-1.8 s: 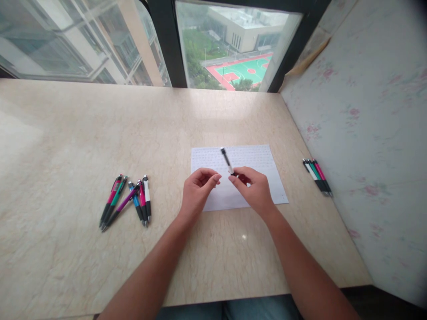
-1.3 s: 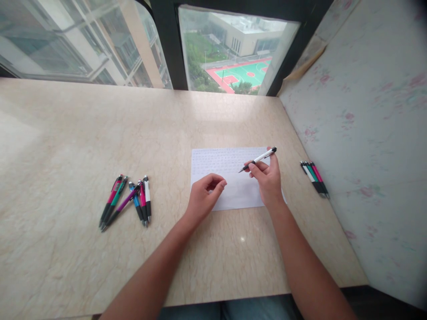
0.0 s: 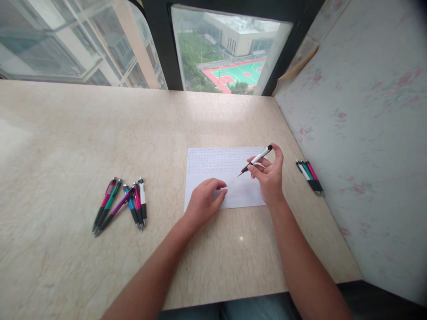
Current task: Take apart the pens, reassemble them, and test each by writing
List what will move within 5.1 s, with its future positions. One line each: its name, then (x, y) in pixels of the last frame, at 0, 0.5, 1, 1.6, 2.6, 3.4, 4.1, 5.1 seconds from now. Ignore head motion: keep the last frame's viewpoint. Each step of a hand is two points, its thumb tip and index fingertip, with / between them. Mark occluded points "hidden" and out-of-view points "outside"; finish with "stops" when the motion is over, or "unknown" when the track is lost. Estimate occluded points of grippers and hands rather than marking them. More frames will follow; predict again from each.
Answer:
white pen with black grip: (256, 159) (257, 158) (259, 159) (264, 167) (259, 173) (258, 173) (260, 171) (258, 167)
right hand: (250, 167)/(272, 144) (251, 165)/(274, 144) (252, 165)/(277, 145) (250, 162)/(255, 158) (244, 167)/(244, 175) (244, 168)/(244, 175) (247, 166)/(246, 174) (251, 161)/(269, 148)

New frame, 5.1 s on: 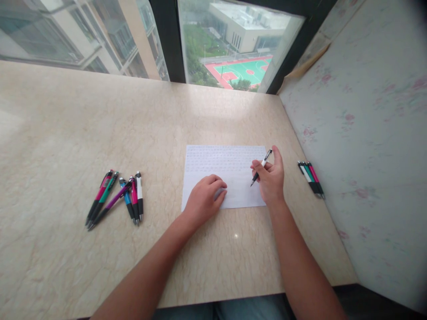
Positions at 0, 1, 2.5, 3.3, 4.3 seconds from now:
white pen with black grip: (262, 166) (263, 166) (302, 171) (303, 178) (303, 178)
purple pen (upper barrel with clip): (111, 204) (111, 204) (111, 204) hidden (194, 179)
left hand: (224, 192)/(227, 191) (223, 193)/(227, 192) (225, 190)/(227, 188) (145, 186)/(144, 182) (200, 183)/(199, 175)
right hand: (254, 160)/(272, 148) (257, 166)/(263, 152) (310, 180)/(307, 178) (267, 164)/(265, 166) (255, 167)/(250, 167)

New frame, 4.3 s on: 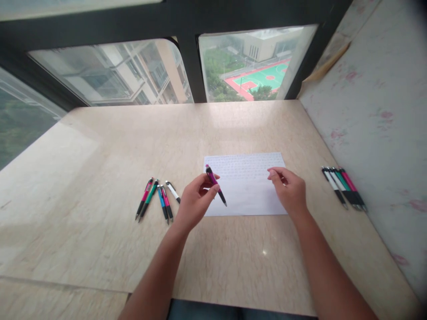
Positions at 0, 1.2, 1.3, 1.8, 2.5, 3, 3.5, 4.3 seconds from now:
purple pen (upper barrel with clip): (215, 184) (224, 187) (221, 187) (223, 189) (218, 185) (211, 182) (209, 182) (222, 185)
small metal pen tip cone: hidden hidden hidden hidden (258, 182) (243, 182) (239, 181) (237, 181)
left hand: (220, 187)/(219, 181) (238, 188)/(237, 186) (235, 186)/(235, 186) (237, 187)/(237, 187) (230, 183)/(230, 183) (223, 180)/(223, 178) (221, 179)/(222, 178) (234, 185)/(235, 184)
right hand: (273, 173)/(269, 173) (253, 181)/(255, 196) (251, 185)/(254, 194) (254, 188)/(255, 193) (261, 183)/(259, 182) (246, 184)/(244, 185) (241, 184)/(239, 181) (248, 185)/(248, 188)

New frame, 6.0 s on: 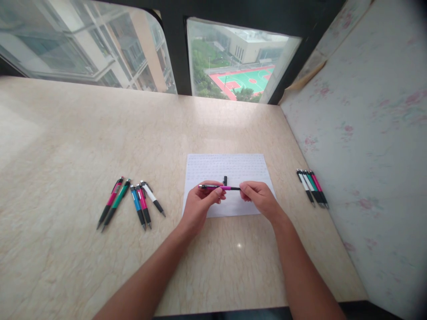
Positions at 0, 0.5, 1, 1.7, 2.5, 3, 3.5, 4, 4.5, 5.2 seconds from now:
black lower pen barrel: (236, 188) (239, 190) (236, 187) (235, 185) (240, 182) (259, 178) (230, 178) (227, 180) stops
thin pen ink refill: hidden hidden hidden hidden (229, 183) (238, 181) (238, 174) (241, 184) (242, 181) (248, 185)
left hand: (222, 189)/(222, 187) (222, 189)/(222, 192) (220, 187)/(221, 187) (219, 186)/(219, 187) (216, 185)/(217, 185) (216, 186)/(216, 184) (212, 184)/(213, 181) (219, 187)/(219, 186) (217, 186)/(218, 185) (224, 193)/(223, 191)
right hand: (241, 185)/(246, 201) (240, 192)/(239, 189) (243, 184)/(241, 189) (241, 187)/(239, 188) (247, 185)/(244, 183) (269, 175)/(266, 175) (237, 188)/(229, 184) (253, 177)/(245, 179) (254, 179)/(254, 179) (259, 183)/(260, 184)

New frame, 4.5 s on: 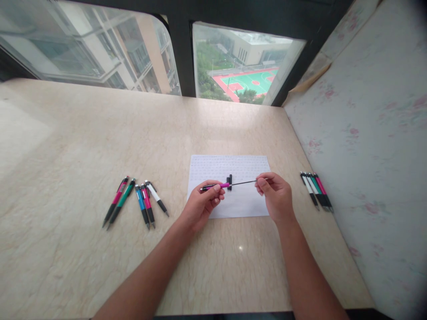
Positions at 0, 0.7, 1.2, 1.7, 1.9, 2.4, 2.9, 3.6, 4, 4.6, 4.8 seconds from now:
purple pen (upper barrel with clip): (215, 187) (221, 192) (222, 193) (216, 189) (217, 189) (214, 184) (213, 184) (204, 180) (208, 183) (210, 183) (203, 179)
thin pen ink refill: (246, 182) (252, 187) (250, 188) (245, 186) (244, 186) (241, 185) (240, 185) (230, 176) (236, 180) (241, 190) (246, 184)
left hand: (221, 187)/(221, 186) (227, 194)/(226, 192) (229, 195)/(228, 194) (222, 190)/(220, 188) (221, 190)/(220, 187) (218, 184)/(217, 184) (220, 185)/(218, 184) (210, 178)/(209, 179) (215, 180)/(212, 182) (217, 181)/(214, 182) (209, 176)/(207, 178)
right hand: (258, 180)/(257, 180) (262, 185)/(264, 185) (255, 187)/(256, 188) (250, 186)/(251, 187) (247, 186)/(249, 188) (247, 186)/(248, 187) (244, 187)/(243, 186) (247, 182)/(245, 182) (244, 184)/(239, 179) (245, 192)/(239, 193) (252, 190)/(245, 185)

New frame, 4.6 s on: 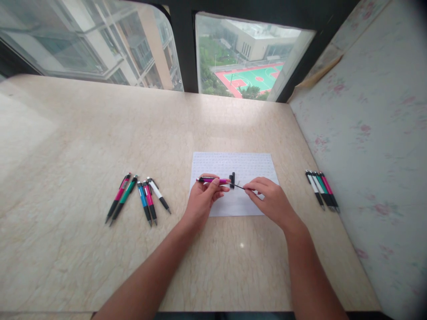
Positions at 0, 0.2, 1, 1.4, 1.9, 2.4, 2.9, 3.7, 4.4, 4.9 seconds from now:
purple pen (upper barrel with clip): (212, 180) (205, 176) (222, 186) (223, 184) (221, 182) (218, 180) (221, 182) (253, 170) (248, 180) (248, 180)
thin pen ink refill: (244, 188) (249, 181) (237, 188) stops
small white plastic clicker piece: hidden hidden hidden hidden (235, 231) (239, 205) (243, 183) stops
left hand: (220, 179)/(217, 180) (211, 174)/(209, 175) (231, 190)/(229, 189) (227, 186)/(227, 185) (222, 181)/(223, 183) (218, 179)/(219, 182) (221, 181)/(222, 182) (229, 186)/(228, 186) (231, 190)/(233, 201) (241, 201)/(239, 213)
right hand: (248, 190)/(242, 191) (255, 188)/(248, 183) (233, 189)/(231, 194) (235, 186)/(232, 190) (242, 196)/(241, 201) (242, 233)/(240, 239) (245, 183)/(241, 182) (253, 179)/(250, 178) (266, 178)/(265, 187) (258, 181)/(259, 187)

